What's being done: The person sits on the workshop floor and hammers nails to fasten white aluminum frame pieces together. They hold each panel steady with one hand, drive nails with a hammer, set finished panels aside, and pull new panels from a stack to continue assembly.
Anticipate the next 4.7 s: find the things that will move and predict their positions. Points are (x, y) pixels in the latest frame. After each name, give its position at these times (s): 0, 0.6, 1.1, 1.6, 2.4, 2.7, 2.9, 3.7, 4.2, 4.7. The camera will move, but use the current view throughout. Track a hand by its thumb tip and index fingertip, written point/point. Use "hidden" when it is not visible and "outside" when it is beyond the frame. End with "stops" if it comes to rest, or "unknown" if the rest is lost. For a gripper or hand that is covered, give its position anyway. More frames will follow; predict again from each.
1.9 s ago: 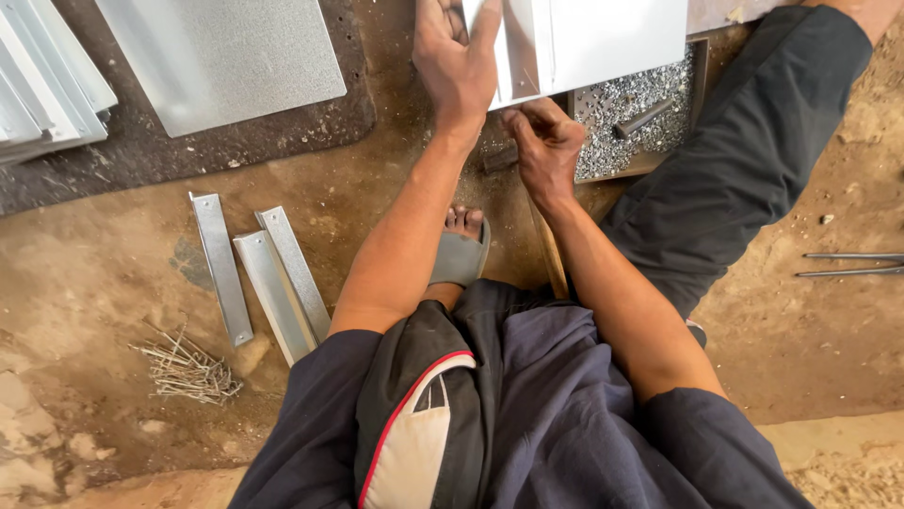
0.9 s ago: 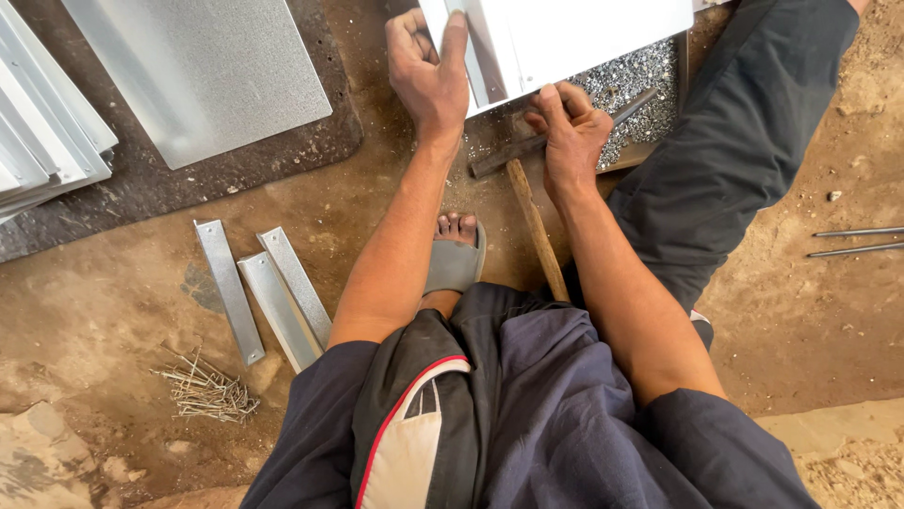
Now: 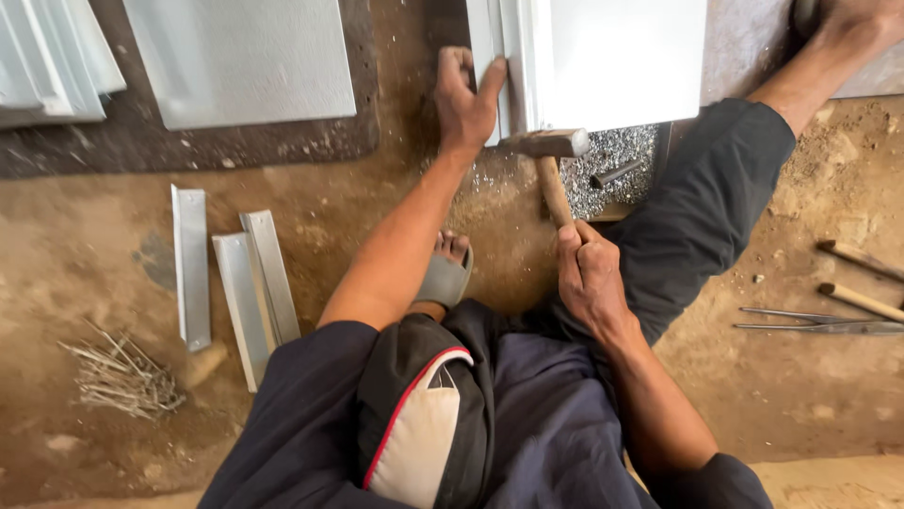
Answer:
aluminum panel with attached channel: (590, 59) (596, 84) (596, 82) (601, 78) (604, 75) (604, 78) (601, 84) (597, 117) (591, 99) (645, 51)
wooden-handled hammer: (557, 191) (566, 200) (557, 178) (543, 183) (570, 194) (543, 202) (535, 243) (538, 253) stops
left hand: (502, 60)/(473, 63) (507, 64)/(483, 62) (510, 67)/(482, 68) (509, 65)/(482, 65) (515, 65)/(488, 68) (513, 65)/(488, 64) (514, 65)/(492, 63) (516, 83)/(527, 62) (531, 139)/(547, 136) (570, 145)/(575, 104)
right hand: (569, 227)/(565, 250) (563, 221)/(560, 238) (566, 213)/(558, 244) (553, 221)/(550, 235) (568, 231)/(558, 247) (548, 236)/(551, 261) (541, 255)/(542, 290) (586, 202)/(591, 206) (559, 206)/(557, 206) (544, 156)/(549, 153)

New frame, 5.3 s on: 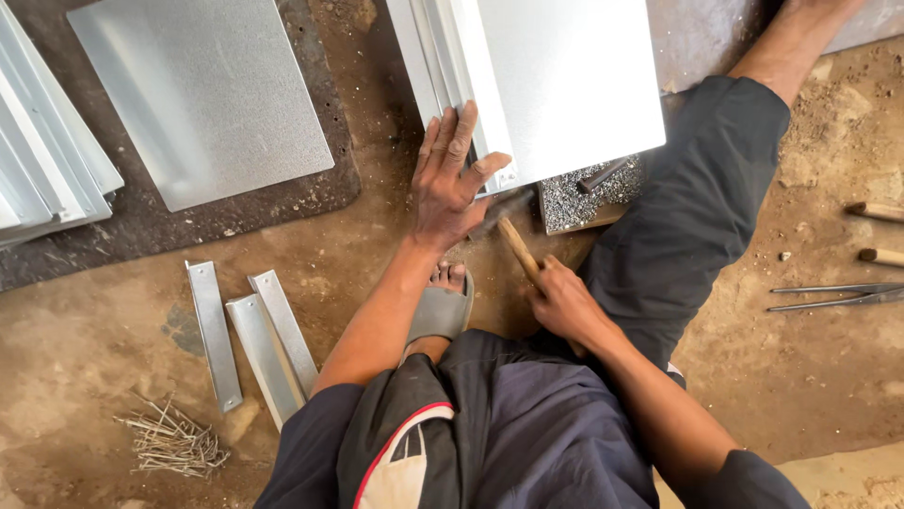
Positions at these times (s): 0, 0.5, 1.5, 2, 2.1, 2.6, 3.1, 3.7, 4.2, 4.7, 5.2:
aluminum panel with attached channel: (534, 78) (530, 74) (532, 92) (530, 80) (532, 79) (531, 78) (533, 67) (498, 79) (471, 88) (475, 80) (478, 103)
wooden-handled hammer: (525, 259) (556, 174) (539, 128) (524, 109) (528, 102) (572, 129) (595, 131) (525, 263) stops
left hand: (509, 170)/(511, 157) (488, 177)/(502, 164) (455, 50)/(426, 42) (461, 49)/(427, 39) (461, 48)/(427, 38) (461, 44)/(427, 39) (465, 38)/(425, 32) unknown
right hand: (519, 292)/(541, 288) (572, 227)/(575, 253) (544, 176)/(557, 211) (538, 166)/(555, 204) (544, 170)/(550, 211) (551, 178)/(548, 194) (561, 164)/(576, 185) (528, 253)/(553, 262) (553, 214)/(554, 218) (550, 196)/(550, 195) (508, 178)/(507, 173)

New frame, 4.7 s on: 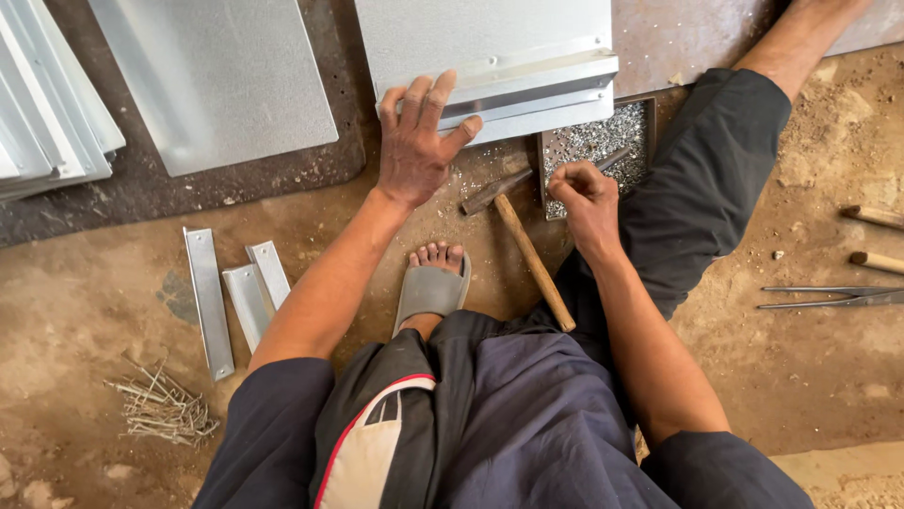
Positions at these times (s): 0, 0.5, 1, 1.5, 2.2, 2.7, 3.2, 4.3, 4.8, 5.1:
aluminum panel with attached channel: (487, 57) (489, 80) (495, 92) (494, 95) (496, 95) (494, 84) (496, 90) (417, 75) (421, 91) (424, 91)
wooden-handled hammer: (524, 245) (524, 245) (524, 245) (555, 204) (563, 175) (558, 161) (670, 209) (521, 249) stops
left hand: (460, 130)/(480, 121) (459, 123)/(477, 127) (456, 123)/(479, 127) (464, 130)/(481, 136) (469, 140)/(475, 139) (471, 137)/(476, 135) (473, 139)/(475, 138) (518, 99)/(481, 58) (497, 139)/(501, 116) (493, 125)/(509, 108)
right hand: (554, 181)/(555, 179) (514, 160)/(514, 155) (512, 204)/(523, 187) (561, 241)/(561, 261) (562, 216)/(562, 234) (577, 223)/(560, 252) (589, 231)/(579, 240) (555, 191)/(555, 192) (562, 178)/(563, 178) (560, 159)/(550, 168)

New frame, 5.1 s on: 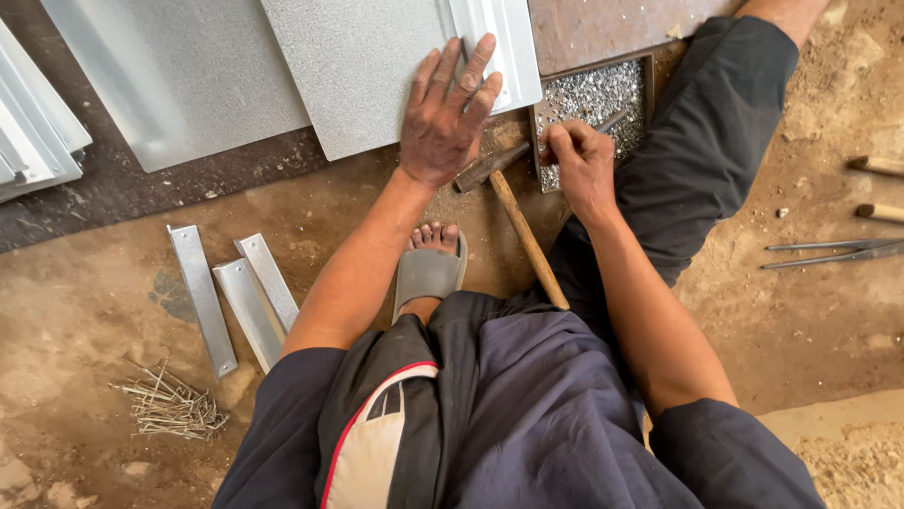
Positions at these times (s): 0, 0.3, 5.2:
wooden-handled hammer: (518, 223) (518, 223) (571, 203)
right hand: (553, 126)/(543, 137) (525, 135)/(527, 129) (565, 227)/(573, 263)

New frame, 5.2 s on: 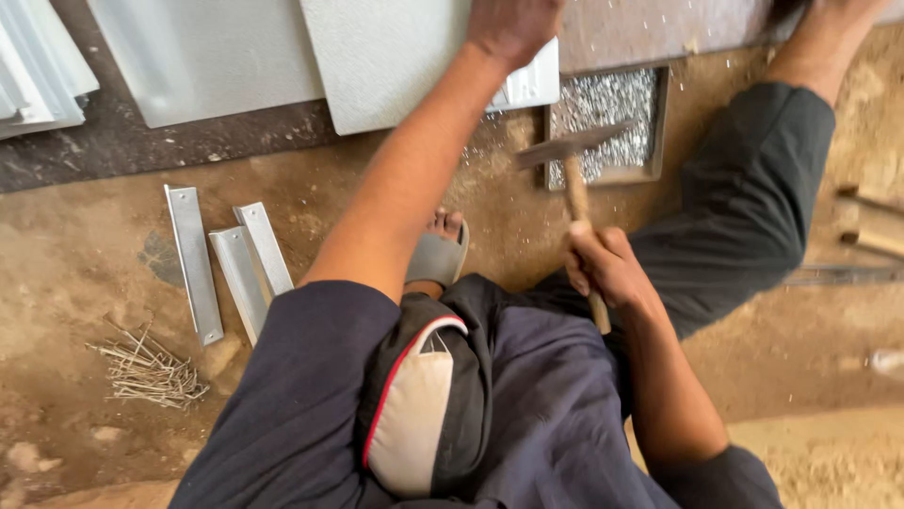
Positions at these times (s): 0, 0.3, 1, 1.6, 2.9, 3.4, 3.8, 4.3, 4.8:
aluminum panel with attached channel: hidden hidden outside (457, 48) (465, 55) (462, 57) (453, 49) (460, 64) (459, 69)
wooden-handled hammer: (578, 205) (520, 223) (520, 224) (520, 224) (520, 224) (520, 224) (523, 224) (550, 152) (573, 165)
right hand: (569, 228)/(574, 264) (524, 208)/(545, 219) (571, 159)/(569, 167) (530, 144)/(532, 134) (542, 108)/(535, 104) (562, 100)/(546, 110) (509, 239)/(524, 237) (558, 198)/(556, 219) (578, 197)/(554, 237)

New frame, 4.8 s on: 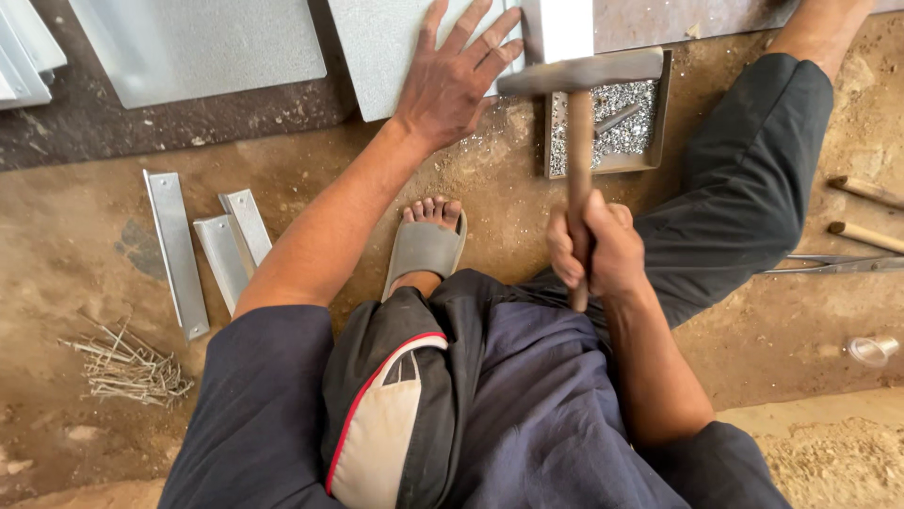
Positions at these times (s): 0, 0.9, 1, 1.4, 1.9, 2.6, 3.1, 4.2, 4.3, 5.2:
aluminum panel with attached channel: (463, 47) (461, 34) (463, 42) (488, 41) outside outside outside (555, 2) outside outside
wooden-handled hammer: (579, 148) (560, 147) (570, 164) (521, 203) stops
narrow aluminum angle strip: (177, 254) (177, 254) (177, 254) (177, 254) (177, 254) (231, 122) outside (492, 15) (489, 13) outside
left hand: (485, 92)/(518, 45) (476, 67)/(519, 34) (476, 69)/(520, 37) (496, 76)/(541, 48) (287, 158)/(254, 122) (218, 155)/(225, 148) outside outside outside outside
right hand: (583, 181)/(558, 224) (564, 186)/(564, 216) (569, 207)/(566, 242) (505, 225)/(531, 243) (559, 191)/(561, 192) (532, 176)/(536, 182) (552, 167)/(551, 173) (508, 90)/(513, 39) (507, 91)/(513, 38) (506, 81)/(505, 26)

